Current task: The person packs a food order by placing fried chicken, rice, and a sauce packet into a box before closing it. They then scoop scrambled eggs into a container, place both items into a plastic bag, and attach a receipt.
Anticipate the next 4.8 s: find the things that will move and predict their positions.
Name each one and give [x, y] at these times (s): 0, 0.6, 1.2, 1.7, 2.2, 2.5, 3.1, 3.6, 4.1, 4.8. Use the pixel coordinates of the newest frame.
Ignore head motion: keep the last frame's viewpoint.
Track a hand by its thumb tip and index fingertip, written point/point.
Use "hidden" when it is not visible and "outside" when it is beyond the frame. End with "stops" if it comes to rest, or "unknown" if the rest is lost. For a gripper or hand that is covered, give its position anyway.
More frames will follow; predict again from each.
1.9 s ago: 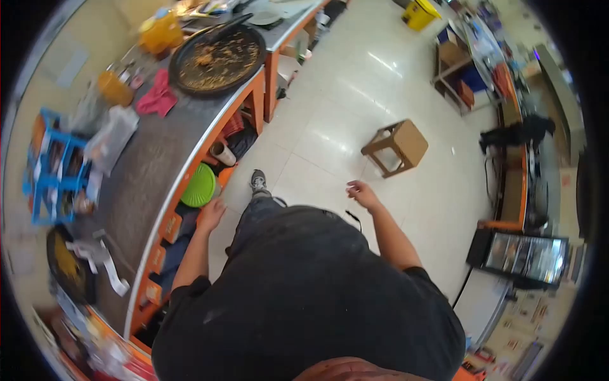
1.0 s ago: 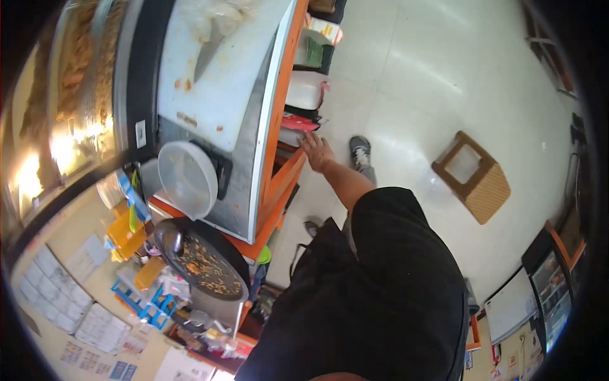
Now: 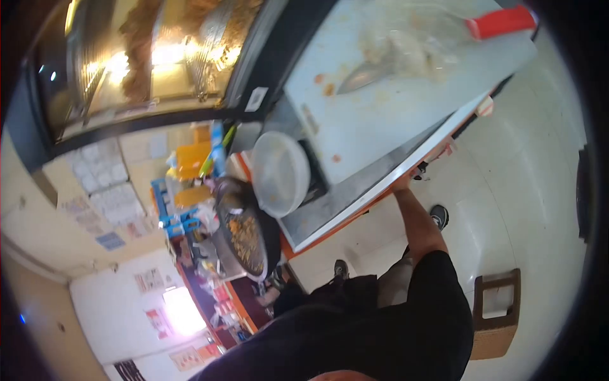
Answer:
white and red paper takeout box: hidden [381, 216] [384, 217] [387, 218] [207, 317] [237, 269] [240, 246] [241, 243] [242, 255] [253, 288]
clear plastic glove: [419, 40] [419, 40] [419, 40] [419, 40] [419, 40] [419, 40] [183, 74] [153, 101] [187, 60] outside
sliding glass door: hidden hidden hidden hidden [152, 36] [152, 36] [152, 36] [117, 39] outside outside
left hand: [273, 322]/[277, 319] [268, 304]/[272, 299] [257, 313]/[262, 308] [274, 310]/[279, 303] [223, 302]/[214, 248] [201, 256]/[207, 231] [214, 270]/[230, 262] [216, 271]/[233, 263] [219, 281]/[235, 272] [237, 309]/[249, 307]
right hand: [386, 165]/[390, 155] [396, 208]/[399, 202] [350, 174]/[355, 160] [406, 234]/[407, 232] [168, 348]/[170, 342] [128, 291]/[135, 272] [156, 92]/[164, 91] [141, 127]/[138, 112] [175, 97]/[162, 69] [222, 2]/outside

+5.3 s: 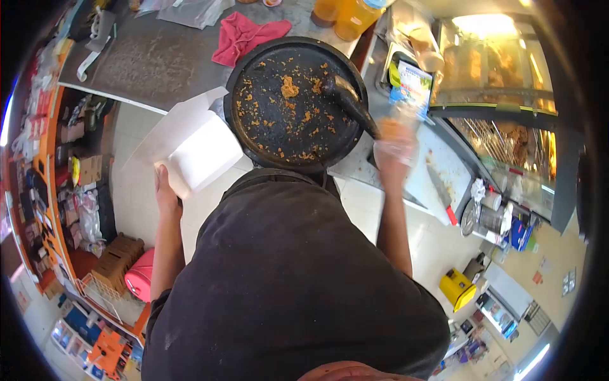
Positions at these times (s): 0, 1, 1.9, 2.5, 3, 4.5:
white and red paper takeout box: [195, 150] hidden [192, 135] [197, 135] [221, 114] [182, 132]
clear plastic glove: [395, 148] [350, 121] [369, 97] [319, 92] [335, 92] [352, 127]
fried chicken piece: [392, 130] [317, 110] [317, 110] [310, 96] [331, 103] [138, 48]
black stone pestle: [352, 105] [333, 95] [327, 80] [339, 109] [339, 109] hidden
right hand: [379, 143]/[397, 125] [334, 128]/[353, 118] [346, 101]/[365, 83] [304, 101]/[304, 86] [337, 100]/[330, 90] [512, 216]/[515, 224]

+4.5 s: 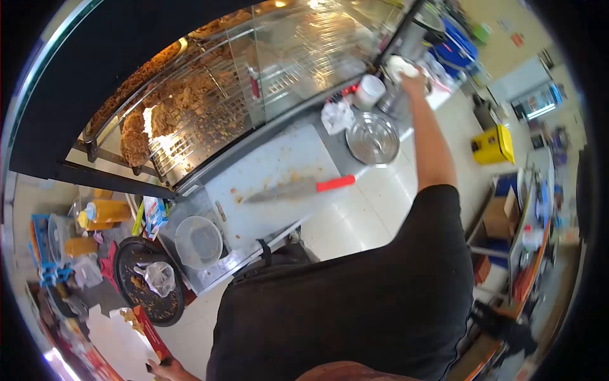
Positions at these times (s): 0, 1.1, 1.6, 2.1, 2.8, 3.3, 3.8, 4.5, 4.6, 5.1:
white and red paper takeout box: [128, 341] [177, 352] [189, 374] [136, 364] [94, 301] [99, 301] [84, 314] stops
wrapped white rice ball: [402, 69] [188, 327] [94, 312] stops
left hand: [160, 356]/[147, 355] outside outside outside [94, 340]/[90, 336] [91, 330]/[91, 326] stops
right hand: [395, 70]/[414, 66] [199, 335]/[179, 312] outside [113, 363]/[117, 359] [92, 314]/[95, 304] [96, 314]/[99, 306] [77, 319]/[77, 315] [36, 295]/[33, 291] [34, 284]/[31, 278] [38, 298]/[36, 294]

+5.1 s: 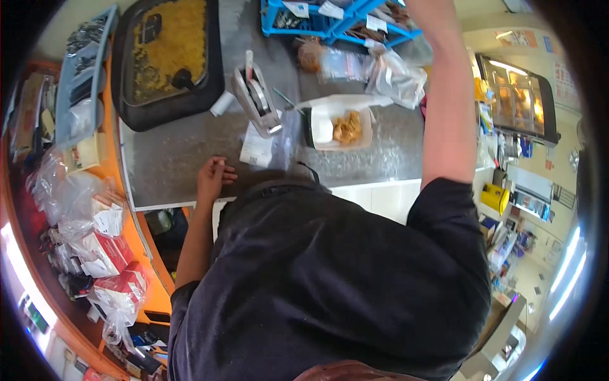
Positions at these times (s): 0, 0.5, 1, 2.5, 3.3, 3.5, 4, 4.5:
orange sauce packet: hidden [348, 122] [348, 123] [357, 160] [357, 126] stops
left hand: [222, 160]/[226, 159] [224, 163]/[227, 161] [224, 162]/[228, 159] [223, 163]/[225, 160] [244, 165]/[240, 158] [244, 165]/[239, 158] [243, 169]/[250, 153] [243, 169]/[249, 153]
right hand: outside [362, 136]/[370, 129] [337, 143]/[340, 138] [395, 168]/[391, 164] [325, 171]/[324, 166] [294, 182]/[294, 175] [257, 162]/[257, 149] [257, 156]/[257, 140]

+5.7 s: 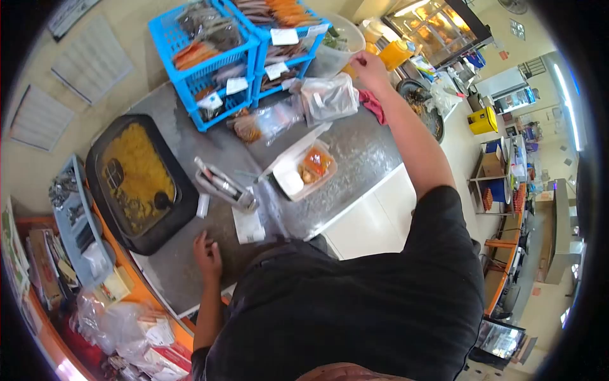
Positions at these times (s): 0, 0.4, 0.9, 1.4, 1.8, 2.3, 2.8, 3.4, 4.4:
small clear packet of greens: hidden hidden [349, 33] [345, 134] [295, 167] [295, 167] [295, 167] hidden hidden
black mesh food cover: [139, 181] [139, 181] [139, 181] [141, 184] [138, 183] [123, 178] [107, 167] [104, 161] [113, 162]
black scoop: [162, 200] [162, 200] [162, 200] [162, 200] [162, 200] [162, 200] [159, 200] [141, 199] [164, 213]
left hand: [215, 245]/[206, 234] [176, 273]/[169, 268] [126, 254]/[116, 251] [118, 241]/[121, 235] [120, 242]/[122, 235] [98, 239]/[101, 230] [70, 226]/[67, 217] [71, 226]/[69, 219] [80, 228]/[77, 219]
right hand: [349, 64]/[349, 62] [320, 41]/[315, 35] [348, 33]/[350, 32] [345, 141]/[346, 139] [197, 213]/[195, 185] [164, 194]/[157, 164] [169, 209]/[164, 206] [145, 210]/[147, 208] [177, 221]/[174, 220]

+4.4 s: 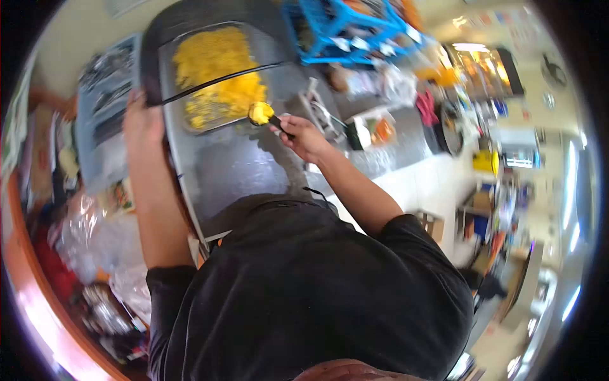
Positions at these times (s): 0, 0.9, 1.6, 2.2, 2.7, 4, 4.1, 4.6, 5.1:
black mesh food cover: [217, 46] [220, 43] [214, 13] [208, 11] [208, 10] [207, 13] [211, 10] [213, 10] [216, 10]
black scoop: [260, 114] [322, 118] [211, 93] [191, 75] [191, 71] [203, 72] [190, 74] [210, 72] [199, 89]
metal tray of scrambled eggs: [217, 78] [217, 78] [217, 78] [217, 78] [220, 79] [229, 84] [232, 85] [237, 85] [239, 90]
left hand: [141, 94]/[137, 85] [141, 91]/[139, 83] [134, 37]/[124, 37] [126, 40]/[116, 41] [123, 41]/[116, 43] [125, 45]/[116, 47] [128, 43]/[119, 44] stops
right hand: [284, 124]/[279, 122] [336, 138]/[333, 132] [216, 101]/[218, 101] [194, 69]/[198, 70] [194, 62]/[194, 60] [212, 71]/[211, 72] [203, 79]/[204, 80] [213, 80]/[215, 81] [204, 99]/[205, 97]

